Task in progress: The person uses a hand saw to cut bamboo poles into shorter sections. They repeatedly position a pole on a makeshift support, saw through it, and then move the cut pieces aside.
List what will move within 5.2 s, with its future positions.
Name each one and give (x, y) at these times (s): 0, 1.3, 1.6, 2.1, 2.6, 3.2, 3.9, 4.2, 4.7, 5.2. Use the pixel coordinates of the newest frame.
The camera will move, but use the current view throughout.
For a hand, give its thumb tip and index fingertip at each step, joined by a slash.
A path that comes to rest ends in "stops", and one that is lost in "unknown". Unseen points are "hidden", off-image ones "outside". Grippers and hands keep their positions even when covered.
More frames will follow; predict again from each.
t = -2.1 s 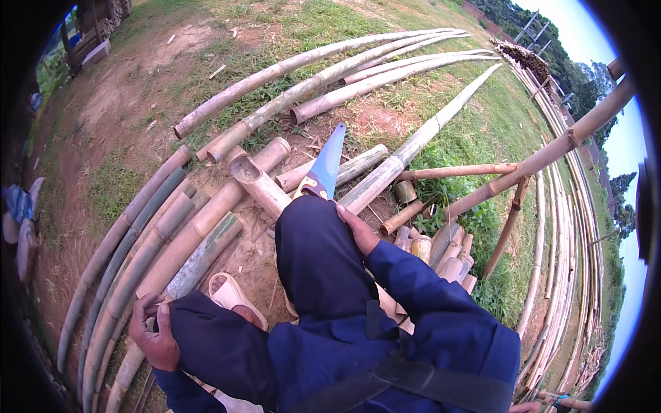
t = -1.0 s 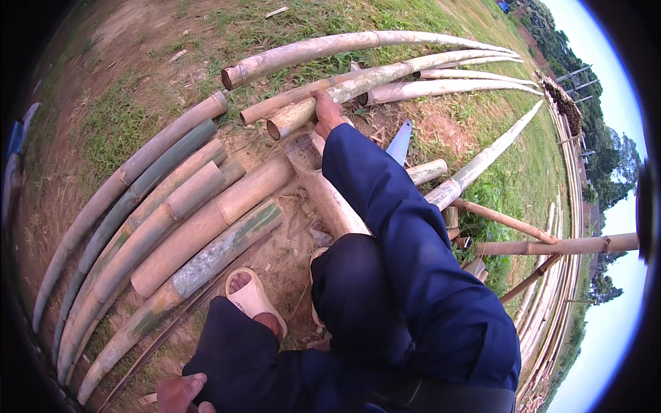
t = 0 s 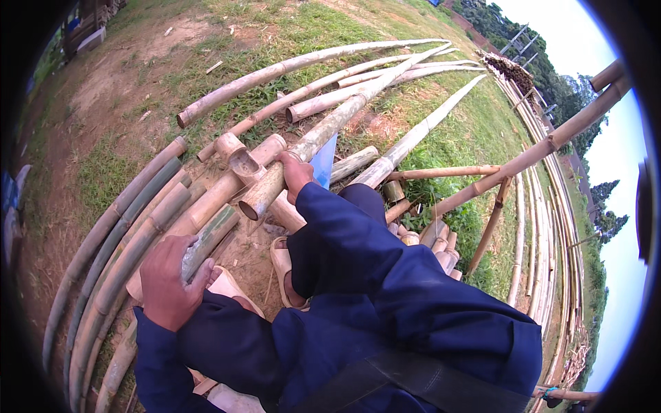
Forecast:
long mottled bamboo pole: (346, 110) (329, 95) (319, 94) (236, 169) (254, 213) (301, 192) (243, 200) (221, 206) (178, 212) (171, 254)
left hand: (202, 266)/(188, 241) (257, 158)/(250, 142) (237, 167)/(227, 149) (107, 353)/(93, 325) (95, 384)/(76, 358) (246, 290)/(236, 268) (204, 289)/(194, 268) (138, 335)/(131, 317) (207, 250)/(184, 224) (221, 225)/(211, 212)
right hand: (275, 156)/(280, 167) (263, 232)/(268, 199) (276, 196)/(286, 149) (339, 150)/(343, 129) (337, 164)/(343, 143) (343, 171)/(347, 152) (317, 171)/(317, 153) (332, 170)/(333, 152) (326, 166)/(327, 146) (331, 160)/(334, 146)

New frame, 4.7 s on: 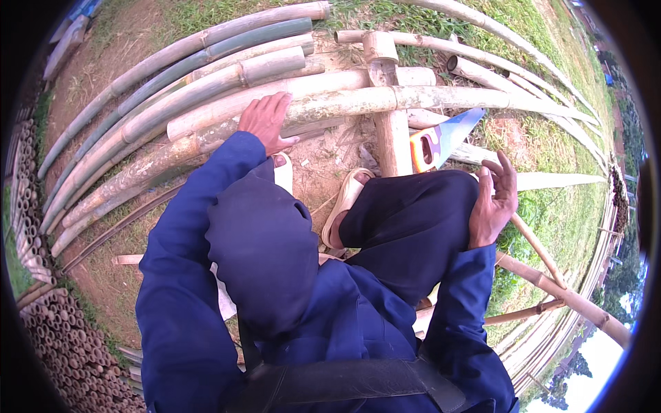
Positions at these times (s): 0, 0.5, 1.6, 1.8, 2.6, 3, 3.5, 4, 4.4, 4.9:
long mottled bamboo pole: (320, 106) (240, 135) (151, 311) stops
long thin bamboo strip: (150, 206) (150, 206) (150, 206) (193, 178) (158, 224) (127, 250) (124, 235) (125, 219) (124, 215) (112, 225)
left hand: (293, 136)/(287, 93) (326, 119)/(326, 100) (173, 181)/(162, 183) (206, 170)/(204, 189) (186, 184)/(181, 191) (180, 170)/(172, 171) (185, 158)/(179, 158) (185, 148)/(183, 146) (191, 140)/(199, 136) (166, 145)/(174, 142)
right hand: (486, 172)/(502, 155) (496, 173)/(505, 159) (459, 156)/(466, 133) (461, 157)/(468, 136) (374, 167)/(365, 130) (338, 149)/(337, 123) (355, 146)/(358, 126) (353, 139)/(356, 118) (377, 122)/(379, 101) (342, 127)/(345, 106)

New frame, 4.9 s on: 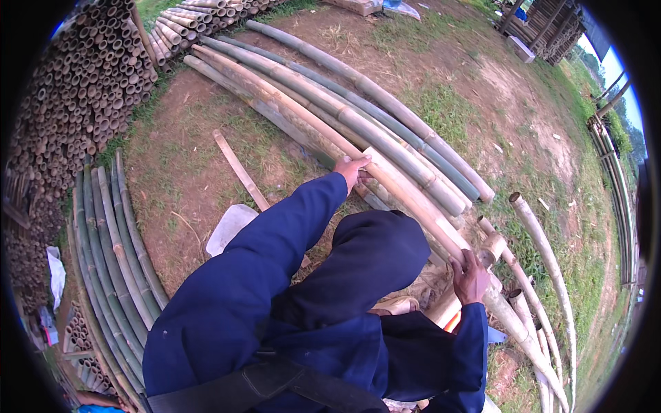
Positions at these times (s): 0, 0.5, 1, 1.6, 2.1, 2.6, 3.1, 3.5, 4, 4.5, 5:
long thin bamboo strip: (336, 139) (340, 141) (362, 160) (348, 156) (352, 159) (387, 186) (376, 182) (377, 180) (374, 173) (381, 181) (383, 182)
hand saw with orange handle: (494, 335) (494, 335) (494, 335) (494, 335) (494, 335) (494, 335) (481, 328) (496, 340) (511, 367) (472, 305) (451, 308)
left hand: (368, 156)/(368, 160) (367, 152)/(369, 154) (384, 191)/(376, 178) (411, 241)/(423, 218) (409, 238)/(415, 221) (407, 235)/(420, 211) (395, 231)/(407, 206) (398, 225)/(408, 204) (401, 229)/(415, 204) stops
right hand: (453, 260)/(463, 252) (455, 252)/(465, 243) (444, 253)/(452, 244) (444, 254)/(450, 241) (444, 252)/(449, 239) (492, 304)/(496, 307) (437, 313)/(446, 315) (459, 318)/(462, 325) (451, 376)/(451, 377) (425, 331)/(428, 330) (409, 339)/(414, 337)

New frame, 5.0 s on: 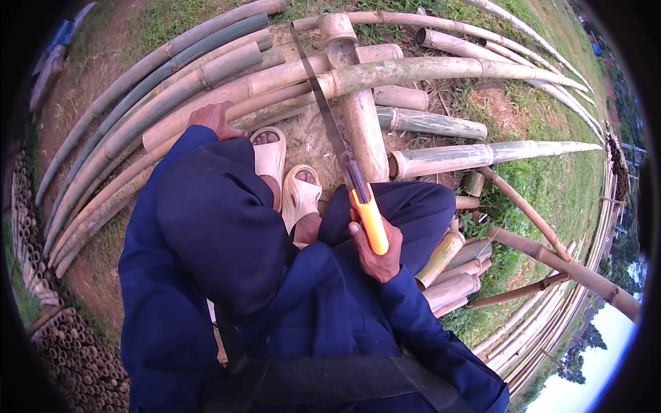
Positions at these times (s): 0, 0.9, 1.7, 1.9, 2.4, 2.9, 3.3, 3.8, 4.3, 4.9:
long thin bamboo strip: (176, 142) (176, 145) (172, 138) (171, 125) (163, 131) (117, 158) (127, 198) (139, 215) (120, 207) (134, 190)
hand saw with orange handle: (345, 160) (348, 177) (320, 96) (322, 101) (316, 98) (292, 108) (293, 104) (282, 102) (296, 103) (294, 109)
left hand: (241, 135)/(229, 104) (241, 140)/(228, 110) (245, 126)/(230, 100) (235, 92)/(218, 76) (241, 97)/(217, 94) (165, 118)/(151, 115) (187, 172)/(173, 163) (202, 190)/(191, 182) (167, 181)/(151, 173) (205, 157)/(192, 154)
right hand: (350, 225)/(355, 212) (358, 245)/(360, 224) (330, 157)/(334, 155) (332, 158)/(335, 159) (334, 161)/(337, 154) (351, 150)/(352, 161) stops

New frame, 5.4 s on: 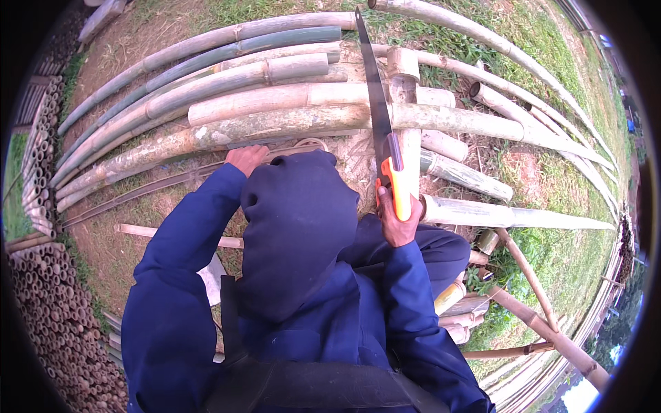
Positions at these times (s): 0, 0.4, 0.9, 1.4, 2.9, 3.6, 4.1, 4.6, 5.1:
long mottled bamboo pole: (346, 118) (396, 119) (391, 118) (386, 114) (362, 109) (365, 107) (363, 113) (364, 115) (364, 109)
long thin bamboo strip: (196, 172) hidden hidden hidden (143, 182) stops
hand saw with orange handle: (383, 134) (377, 142) (378, 172) (374, 140) (385, 188) (384, 165) (385, 163) (387, 191) (384, 138)
left hand: (264, 160)/(261, 150) (296, 142)/(289, 103) (293, 138)/(284, 109) (298, 114)/(281, 109) (303, 104)/(280, 106) (306, 99)/(282, 101) (305, 111)/(283, 110) (307, 109)/(285, 111) (305, 99)/(283, 102)
right hand: (380, 190)/(381, 188) (367, 190)/(372, 187) (367, 228)/(372, 217) (364, 188)/(368, 190) (375, 250)/(380, 237) (376, 221)/(377, 216) (380, 217)/(381, 214) (378, 250)/(379, 249) (379, 190)/(380, 194)

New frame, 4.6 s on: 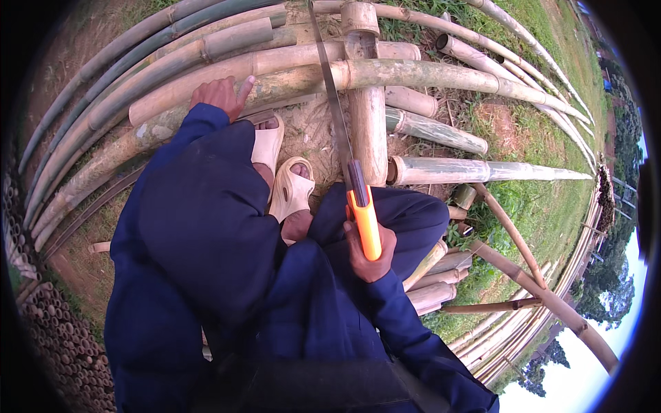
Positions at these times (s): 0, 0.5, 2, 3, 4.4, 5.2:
hand saw with orange handle: (349, 160) (339, 102) (356, 193) (346, 147) (340, 122) (350, 182)
right hand: (347, 226)/(349, 224) (339, 161)/(342, 165) (363, 264)/(365, 249) (345, 214)/(350, 203) (335, 185)/(339, 186) (350, 251)/(355, 234)

